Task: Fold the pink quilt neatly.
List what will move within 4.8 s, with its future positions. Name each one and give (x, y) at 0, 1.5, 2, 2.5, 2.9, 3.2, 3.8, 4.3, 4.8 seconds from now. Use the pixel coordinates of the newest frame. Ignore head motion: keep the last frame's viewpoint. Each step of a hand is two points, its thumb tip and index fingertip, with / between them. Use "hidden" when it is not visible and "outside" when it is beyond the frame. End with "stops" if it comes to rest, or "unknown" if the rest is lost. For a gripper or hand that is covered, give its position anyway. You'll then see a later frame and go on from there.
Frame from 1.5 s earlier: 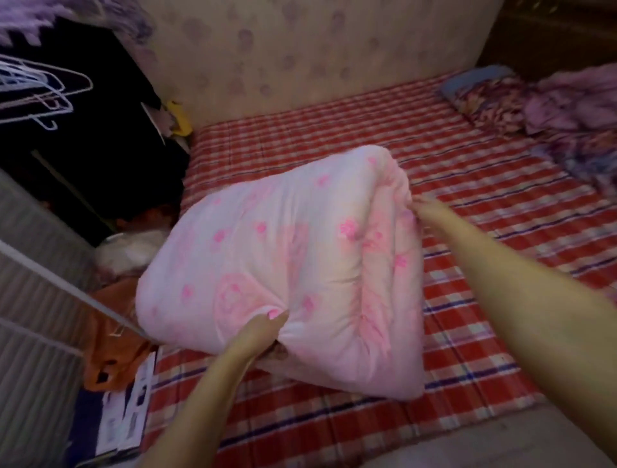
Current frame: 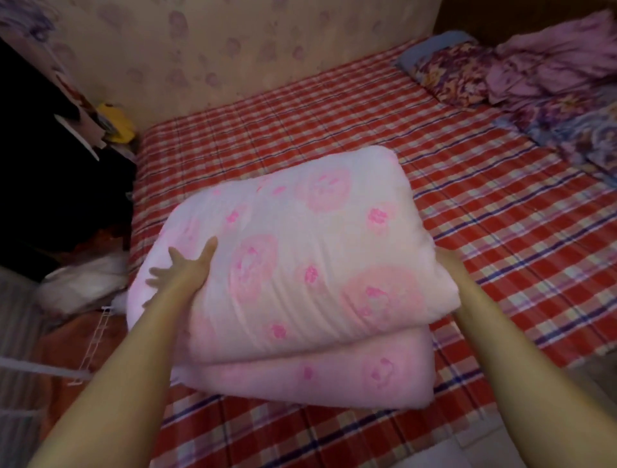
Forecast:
pink patterned quilt: (294, 275) (295, 295) (274, 294) (179, 283) (180, 273) (173, 281) (147, 282) (161, 299) (246, 245)
right hand: (431, 273)/(423, 277) (360, 261)/(385, 274) (318, 174)/(320, 178) (175, 171)/(203, 160) (228, 244)/(258, 255) (260, 313)/(270, 327) (265, 309)/(270, 305) (324, 298)/(331, 286) outside

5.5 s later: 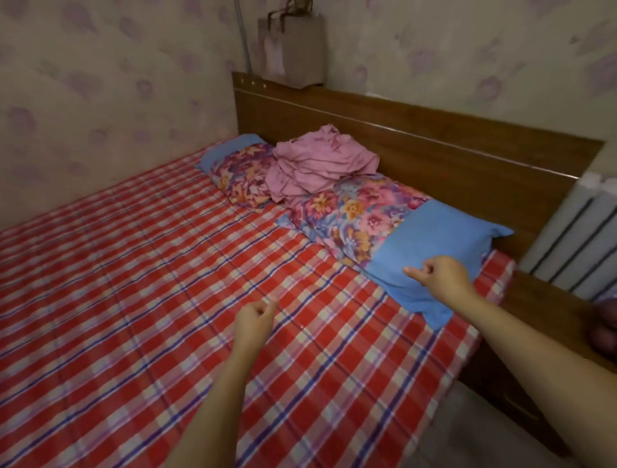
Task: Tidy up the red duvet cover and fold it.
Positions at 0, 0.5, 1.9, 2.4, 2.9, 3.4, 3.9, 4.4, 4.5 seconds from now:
red and pink duvet cover: (320, 162) (320, 162) (315, 174) (200, 263) (198, 379) (255, 410) (261, 393) (254, 358) (255, 364)
left hand: (276, 298)/(266, 321) (286, 239)/(281, 247) (275, 218)/(287, 244) (144, 181)/(169, 185) (167, 323)/(139, 330) (308, 446)/(275, 466) (204, 392)/(227, 389) (285, 401)/(225, 435) (286, 409)/(220, 458)
right hand: (404, 268)/(432, 280) (351, 211)/(361, 205) (302, 183)/(302, 191) unknown

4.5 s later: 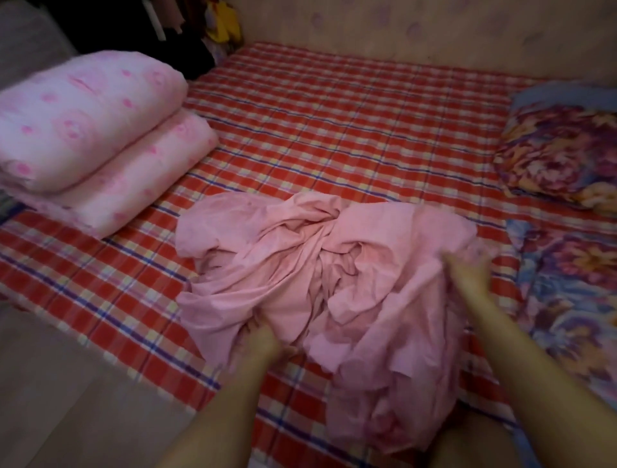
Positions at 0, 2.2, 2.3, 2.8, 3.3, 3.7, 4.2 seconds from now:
red and pink duvet cover: (337, 294) (331, 259) (338, 278) (341, 279) (356, 277) (337, 279) (390, 261)
left hand: (302, 346)/(251, 307) (243, 134)/(235, 140) (266, 210)/(250, 213) (265, 292)/(267, 296) (276, 234)/(237, 216) (371, 370)/(331, 311) (393, 343)/(367, 302)
right hand: (429, 259)/(455, 254) (474, 146)/(478, 137) (399, 210)/(411, 200) (347, 376)/(339, 357) (449, 254)/(466, 242) (440, 334)/(441, 332) (576, 229)/(557, 199)

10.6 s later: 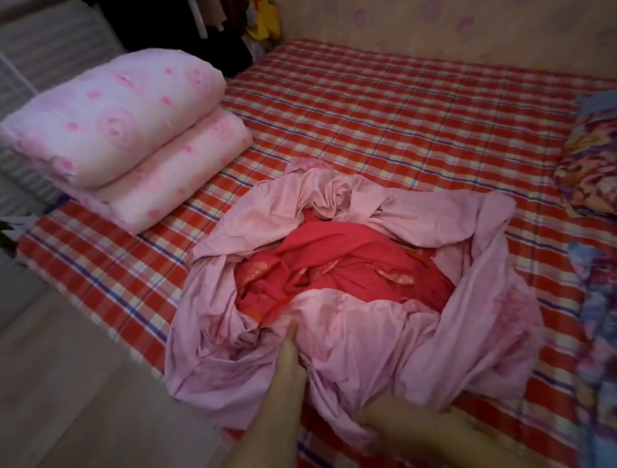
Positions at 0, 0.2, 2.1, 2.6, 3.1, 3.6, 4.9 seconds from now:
red and pink duvet cover: hidden (350, 291) (417, 314) (416, 305) (422, 308) (459, 329) (433, 371)

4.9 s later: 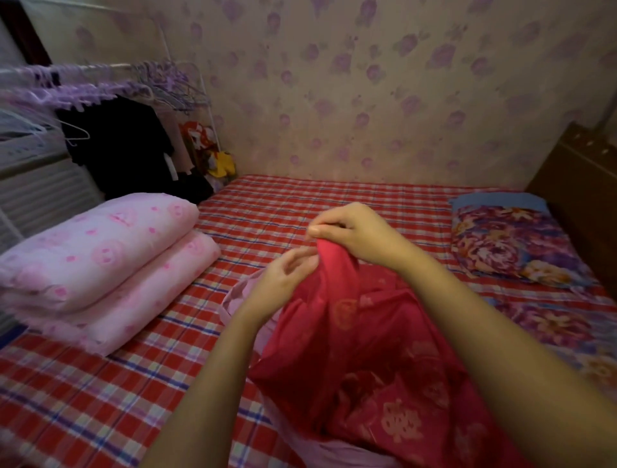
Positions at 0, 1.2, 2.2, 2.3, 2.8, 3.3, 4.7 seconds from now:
red and pink duvet cover: (376, 362) (342, 366) (316, 383) (313, 385) (322, 371) (314, 370) (339, 365)
left hand: (313, 261)/(324, 265) (133, 259)/(152, 261) (203, 274)/(210, 284) (194, 272)/(202, 284) (179, 269)/(191, 277) (160, 258)/(166, 275) (226, 253)/(240, 253)
right hand: (310, 230)/(305, 236) (243, 319)/(246, 330) (229, 294)/(225, 291) (225, 301)/(222, 301) (218, 318)/(214, 311) (239, 263)/(236, 270) (282, 322)/(285, 325)

